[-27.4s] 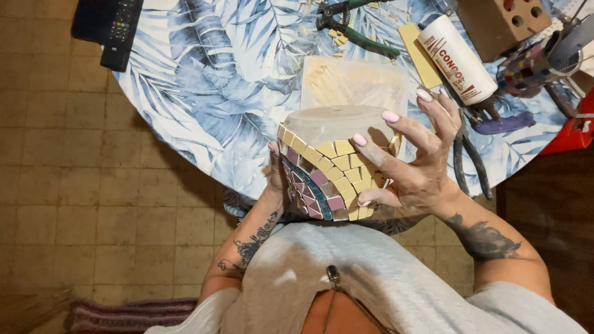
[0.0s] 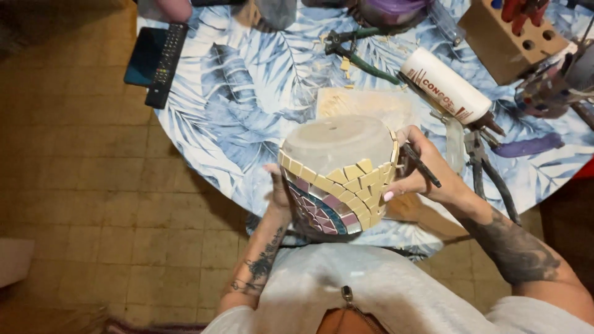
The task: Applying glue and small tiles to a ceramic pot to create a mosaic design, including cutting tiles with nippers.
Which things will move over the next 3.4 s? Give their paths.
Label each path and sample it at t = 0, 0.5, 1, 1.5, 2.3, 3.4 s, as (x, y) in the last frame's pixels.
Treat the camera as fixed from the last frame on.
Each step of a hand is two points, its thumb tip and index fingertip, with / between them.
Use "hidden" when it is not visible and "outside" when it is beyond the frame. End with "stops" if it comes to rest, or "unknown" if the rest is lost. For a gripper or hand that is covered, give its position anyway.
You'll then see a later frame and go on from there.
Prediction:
mosaic-tiled ceramic pot: (338, 176) (279, 106) (263, 95) (255, 90) stops
thin black pen: (420, 164) (347, 116) (324, 105) (360, 81) (444, 160) (444, 160)
small yellow tile piece: hidden hidden hidden hidden (422, 162) (392, 155)
left hand: (264, 157)/(323, 127) (195, 110)/(262, 71) (162, 75)/(217, 36) (148, 69)/(193, 34) (422, 169)/(421, 150) (392, 163)/(396, 153)
right hand: (381, 192)/(398, 142) (316, 143)/(338, 92) (298, 128)/(319, 86) (358, 89)/(367, 67) (438, 170)/(457, 190) (423, 97)/(427, 90)

